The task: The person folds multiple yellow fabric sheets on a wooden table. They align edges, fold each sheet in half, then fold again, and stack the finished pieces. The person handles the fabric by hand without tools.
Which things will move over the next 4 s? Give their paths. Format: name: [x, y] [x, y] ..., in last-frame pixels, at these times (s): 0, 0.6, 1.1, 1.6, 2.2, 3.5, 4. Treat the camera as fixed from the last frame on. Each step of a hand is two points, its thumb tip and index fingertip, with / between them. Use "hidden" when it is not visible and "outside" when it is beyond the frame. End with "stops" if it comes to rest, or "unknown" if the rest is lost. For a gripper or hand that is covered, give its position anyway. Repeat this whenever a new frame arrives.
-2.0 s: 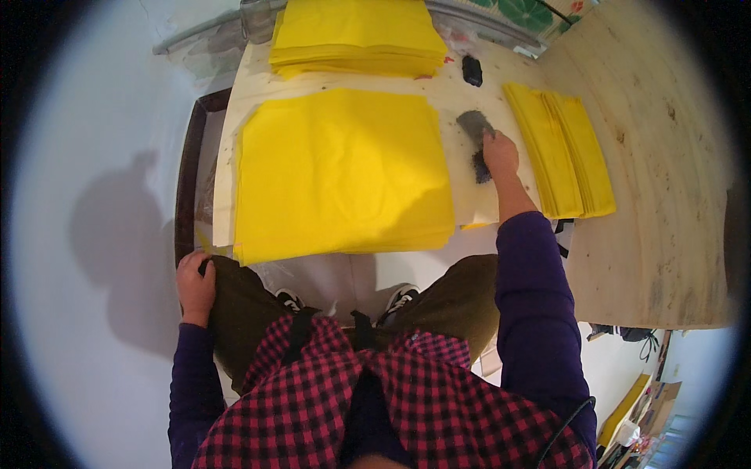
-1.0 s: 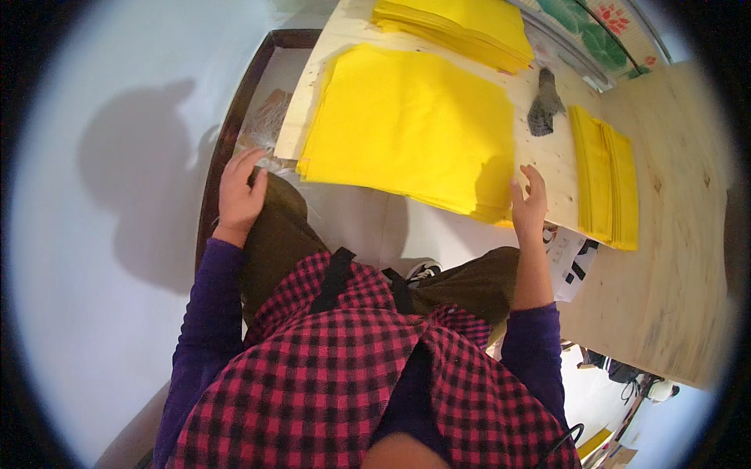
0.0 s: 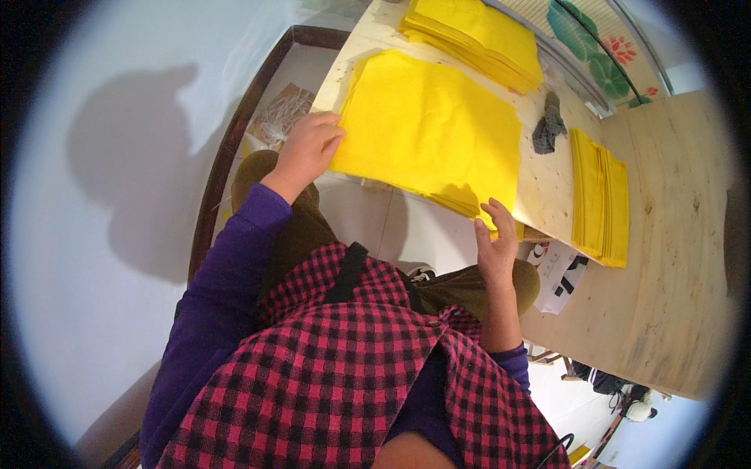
left hand: [337, 139]/[339, 130] [315, 149]/[316, 136] [317, 151]/[319, 141] stops
right hand: [479, 222]/[486, 206] [407, 175]/[407, 162] [360, 153]/[366, 143] [356, 165]/[361, 144] [369, 153]/[374, 149] [357, 153]/[361, 139] [359, 145]/[367, 137]

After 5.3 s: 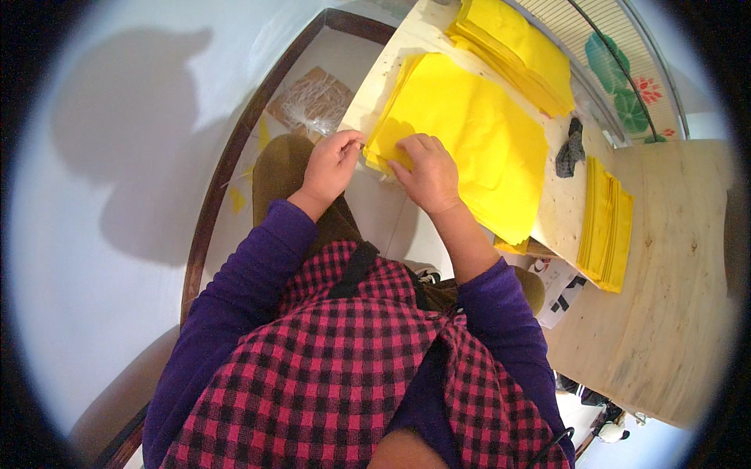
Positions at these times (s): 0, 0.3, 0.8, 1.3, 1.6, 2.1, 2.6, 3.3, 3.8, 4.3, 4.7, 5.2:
thin bunch of yellow fabric sheets: hidden hidden [468, 138] [494, 132] [467, 140] [465, 140] [464, 142] [496, 156] [496, 142] [474, 146] [472, 146] [486, 132]
right hand: [396, 163]/[403, 148] [402, 154]/[405, 148] [412, 149]/[416, 144] [463, 131]/[467, 129] [408, 164]/[412, 157] [398, 171]/[402, 161] [392, 226]/[393, 212] [449, 202]/[426, 192] [532, 206]/[512, 188] [517, 214]/[515, 205] [524, 202]/[515, 198] [551, 175]/[547, 165]

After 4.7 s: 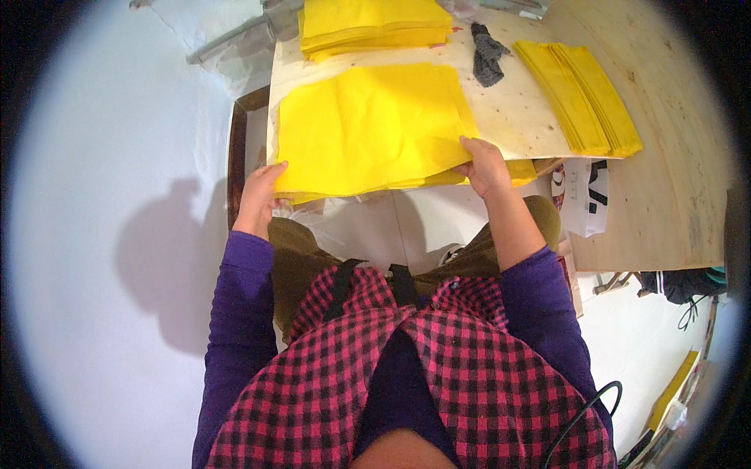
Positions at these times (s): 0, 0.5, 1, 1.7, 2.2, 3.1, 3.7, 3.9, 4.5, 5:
stack of yellow fabric sheets: [405, 183] [405, 183] [405, 183] [405, 183] [405, 183] [405, 183] [405, 183] [405, 183] [393, 129] [387, 129]
thin bunch of yellow fabric sheets: [375, 129] [368, 112] [387, 78] [391, 118] [388, 116] [383, 125] [383, 125] [384, 125] hidden hidden
left hand: [283, 164]/[287, 169] [269, 135]/[275, 125] [273, 111]/[280, 96] [303, 134]/[311, 127] [302, 128]/[309, 121] [297, 151]/[301, 145] [298, 158]/[289, 145] [293, 161]/[277, 146] [296, 164]/[282, 149] [297, 165]/[283, 149]
right hand: [461, 136]/[455, 139] [457, 95]/[451, 89] [499, 93]/[493, 85] [477, 138]/[481, 134] [475, 134]/[480, 126] [467, 138]/[473, 132] [467, 140]/[475, 131] [470, 141]/[478, 129] [468, 156]/[466, 161] [466, 146]/[467, 147]

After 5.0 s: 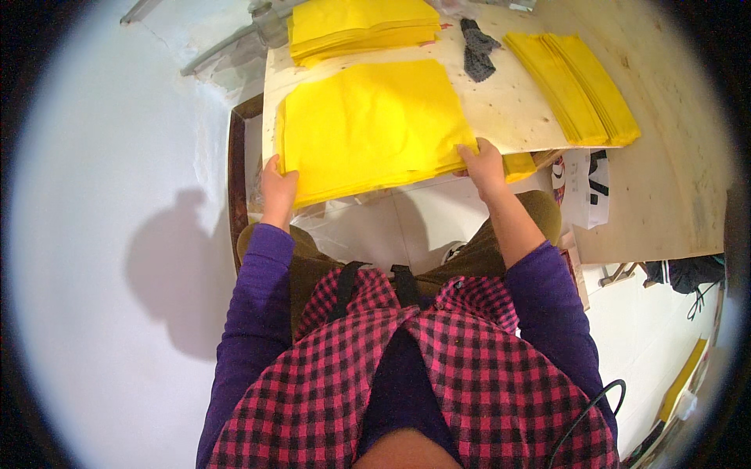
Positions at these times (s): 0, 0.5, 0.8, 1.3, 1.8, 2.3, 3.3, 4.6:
left hand: [293, 171]/[279, 156] [296, 167]/[287, 151] [292, 165]/[282, 149] [248, 226]/[239, 213] [275, 225]/[265, 217] [353, 259]/[347, 258] [334, 271]/[332, 271] [334, 269]/[329, 271]
right hand: [459, 144]/[461, 145] [459, 136]/[462, 136] [463, 137]/[467, 140] [531, 179]/[543, 177] [527, 176]/[538, 176] [518, 160]/[521, 158] [515, 144]/[519, 138] [507, 169]/[516, 161]

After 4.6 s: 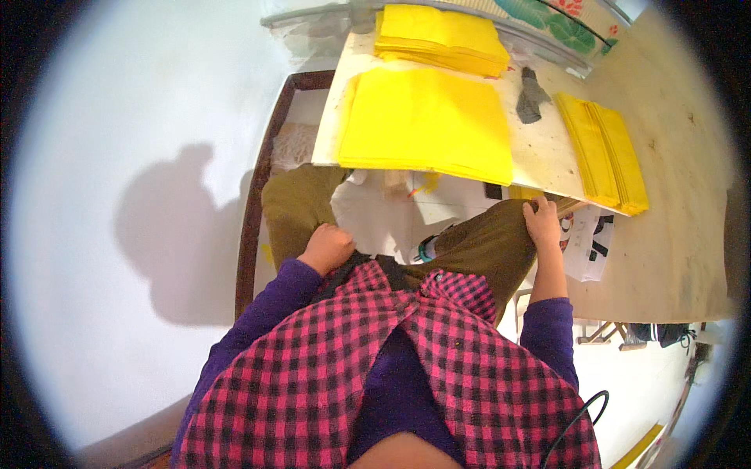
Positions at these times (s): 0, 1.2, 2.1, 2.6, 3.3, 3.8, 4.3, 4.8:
left hand: [349, 245]/[342, 247] [310, 186]/[310, 186] [307, 146]/[310, 144] [364, 84]/[353, 84] [369, 95]/[363, 85] [370, 86]/[366, 77] [376, 91]/[380, 83] [371, 87]/[377, 73]
right hand: [528, 203]/[538, 199] [536, 100]/[542, 108] [505, 118]/[513, 105] [460, 137]/[468, 117] unknown

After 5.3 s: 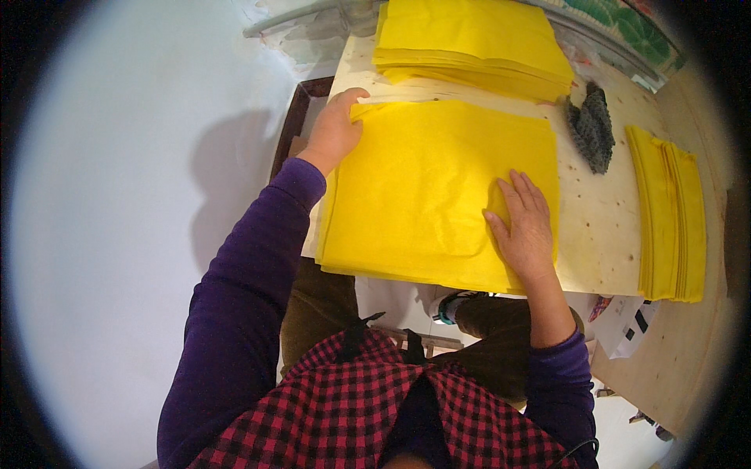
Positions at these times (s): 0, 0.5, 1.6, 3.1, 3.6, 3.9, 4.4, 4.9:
left hand: [356, 122]/[364, 98] [363, 125]/[376, 102] [362, 126]/[369, 114] [357, 124]/[367, 108] [364, 116]/[375, 101] [362, 118]/[366, 105] stops

